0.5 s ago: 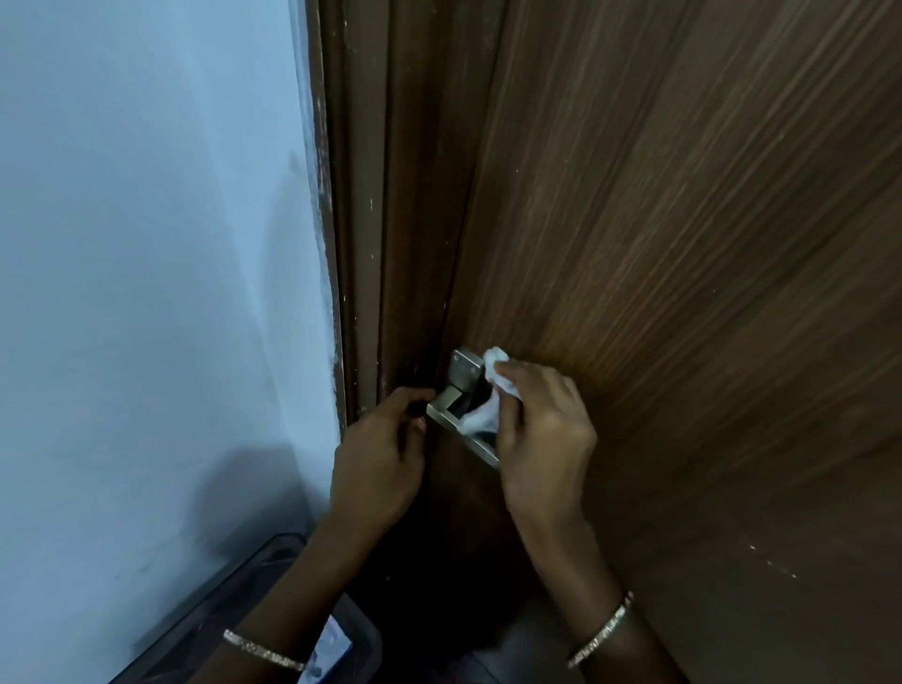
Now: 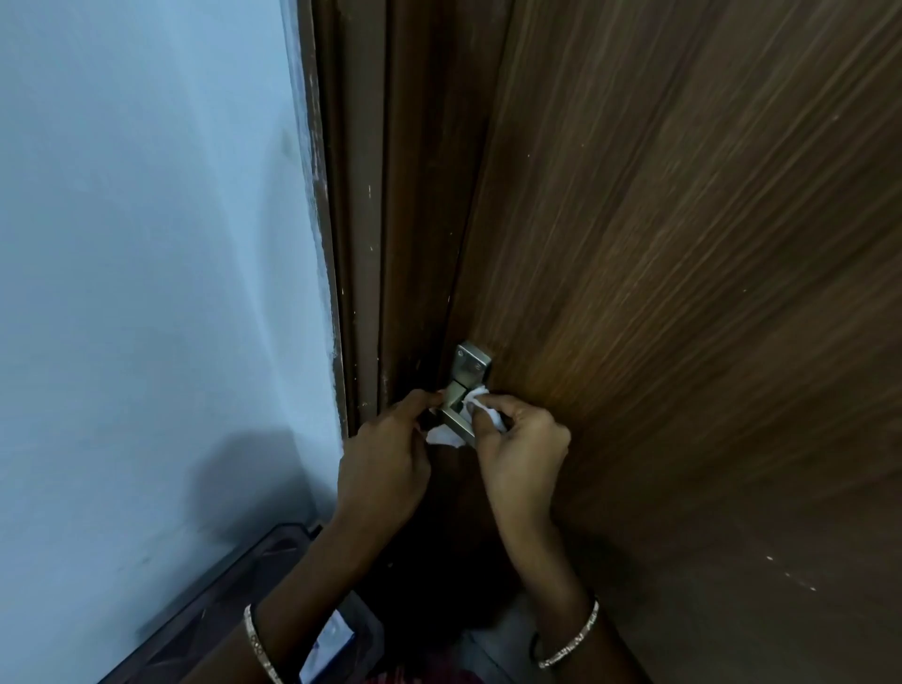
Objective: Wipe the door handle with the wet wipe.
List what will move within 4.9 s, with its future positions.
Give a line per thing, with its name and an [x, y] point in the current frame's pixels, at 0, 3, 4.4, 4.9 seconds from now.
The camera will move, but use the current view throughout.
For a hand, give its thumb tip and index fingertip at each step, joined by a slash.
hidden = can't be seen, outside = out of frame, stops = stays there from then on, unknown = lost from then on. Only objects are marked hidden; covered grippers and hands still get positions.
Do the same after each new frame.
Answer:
white wet wipe: [469, 416] hidden [428, 374] [452, 369]
left hand: [413, 428]/[442, 391] [444, 421]/[439, 399] [425, 380]/[422, 355] [437, 367]/[437, 346]
right hand: [482, 404]/[480, 388] [472, 481]/[480, 428] [486, 490]/[482, 429] [478, 496]/[483, 429]

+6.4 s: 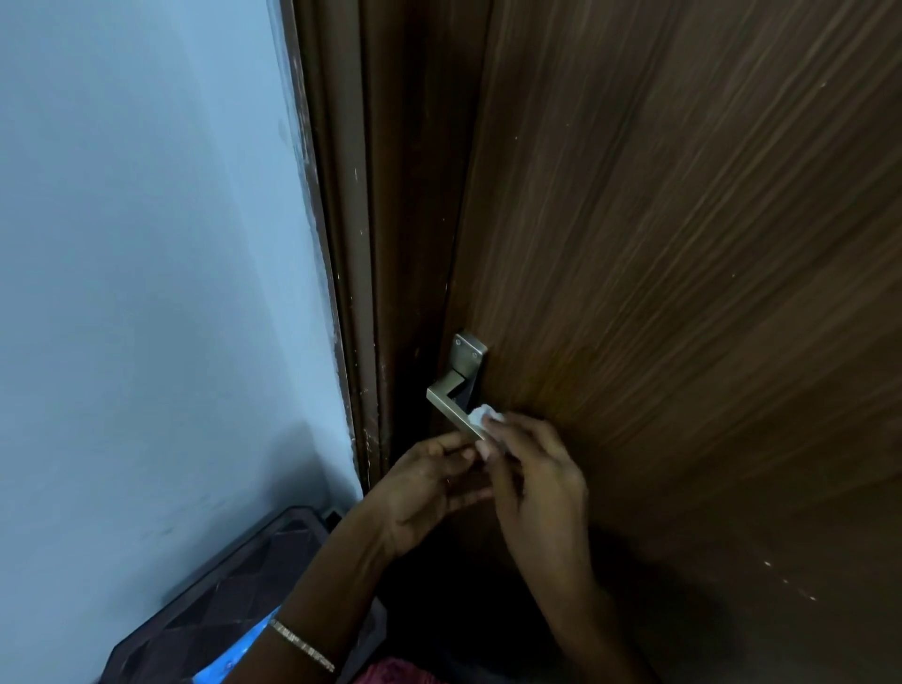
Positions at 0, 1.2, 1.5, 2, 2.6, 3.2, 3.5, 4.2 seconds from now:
white wet wipe: [483, 416] [466, 350] [447, 327] [470, 357] [463, 345] [458, 366] [460, 374] [428, 366]
left hand: [476, 456]/[497, 439] [431, 431]/[447, 410] [434, 439]/[452, 411] [477, 387]/[477, 333] [457, 357]/[455, 334] [448, 363]/[443, 350] [451, 376]/[446, 358] [430, 365]/[437, 397]
right hand: [491, 445]/[486, 411] [475, 393]/[477, 357] [448, 371]/[448, 335] [484, 365]/[480, 334] [504, 453]/[490, 425] [492, 460]/[487, 430] [481, 466]/[487, 430] [483, 466]/[490, 431]

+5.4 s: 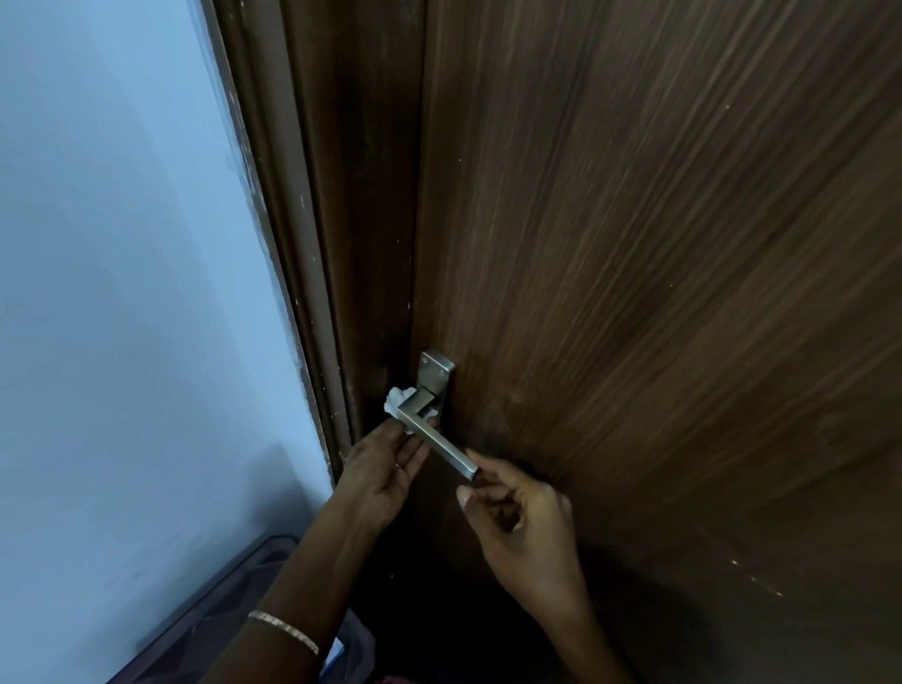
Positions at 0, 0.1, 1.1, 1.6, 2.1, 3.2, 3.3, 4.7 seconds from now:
white wet wipe: [404, 405] [403, 403] [399, 417] [433, 421] [425, 421] [409, 385] [408, 386] [433, 436]
left hand: [412, 416]/[422, 407] [411, 413]/[421, 406] [407, 435]/[414, 429] [419, 440]/[419, 426] [412, 427]/[415, 421] [389, 390]/[406, 374] [387, 391]/[404, 374] [421, 448]/[437, 436]
right hand: [462, 494]/[465, 452] [461, 494]/[465, 453] [463, 493]/[462, 462] [462, 494]/[463, 465] [464, 499]/[466, 462] [490, 499]/[463, 479] [485, 496]/[453, 481] [440, 433]/[429, 430]

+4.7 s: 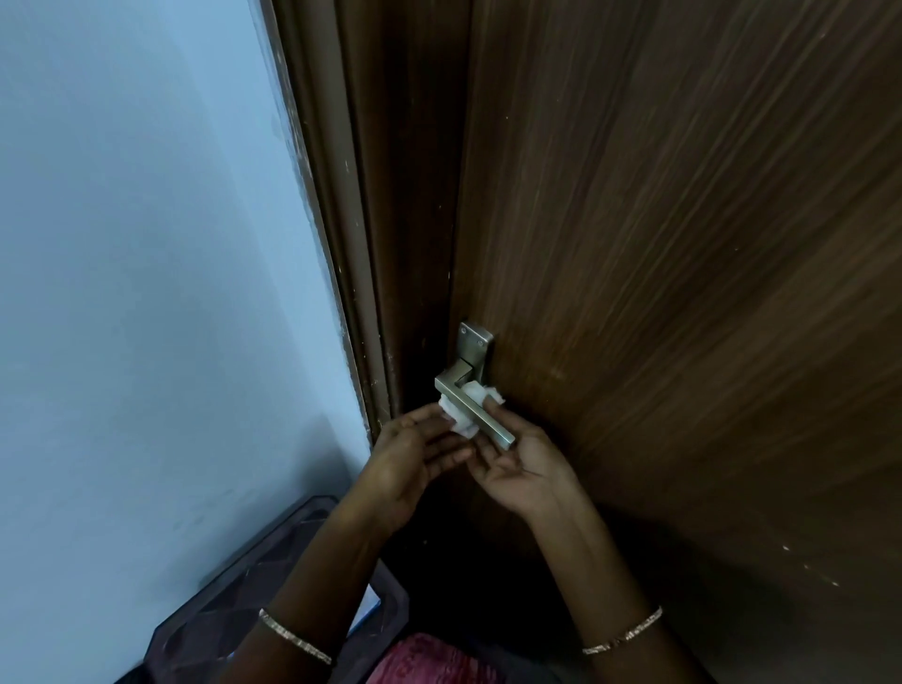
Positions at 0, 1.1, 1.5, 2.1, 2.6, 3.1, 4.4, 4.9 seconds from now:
white wet wipe: [469, 406] [481, 427] [491, 488] [527, 454] [492, 417] [437, 376] [470, 564] outside
left hand: [457, 418]/[473, 406] [422, 430]/[442, 420] [421, 426]/[441, 417] [417, 432]/[434, 423] [417, 433]/[432, 424] [410, 424]/[427, 415] [314, 571]/[335, 558] outside
right hand: [476, 404]/[465, 401] [491, 451]/[488, 419] [506, 463]/[482, 451] [532, 431]/[482, 424] [488, 484]/[487, 405] [448, 417]/[435, 373] [464, 559]/[475, 520] outside

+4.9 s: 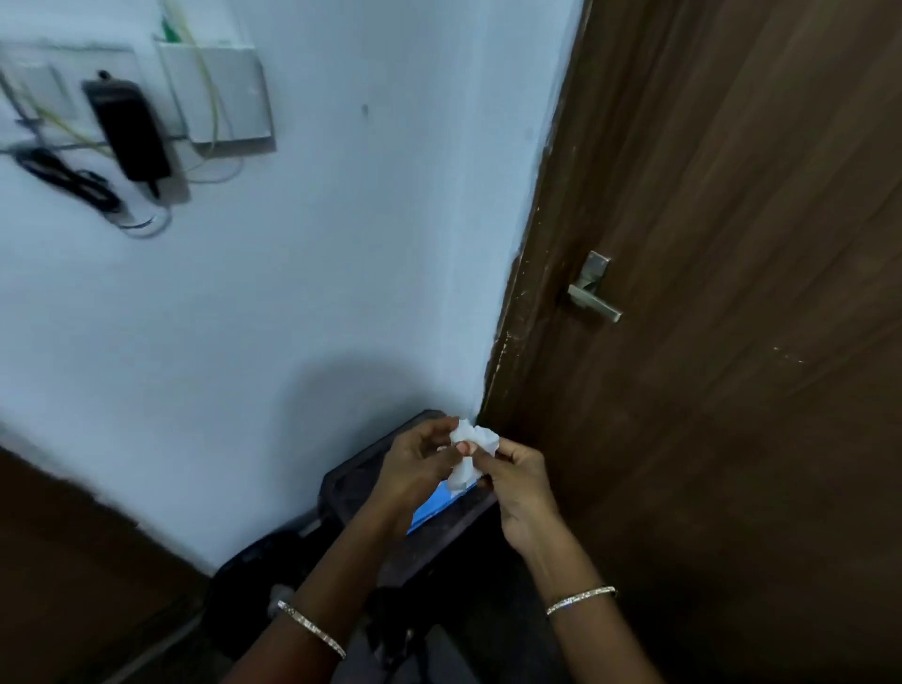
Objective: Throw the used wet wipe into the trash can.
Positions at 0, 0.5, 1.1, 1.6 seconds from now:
white wet wipe: [469, 451] [294, 623] [198, 585] [180, 580]
left hand: [467, 444]/[460, 424] [287, 622]/[282, 616] [159, 594]/[177, 581] [161, 597]/[178, 595]
right hand: [462, 448]/[460, 443] [299, 618]/[295, 603] [209, 595]/[219, 588] [242, 594]/[233, 587]

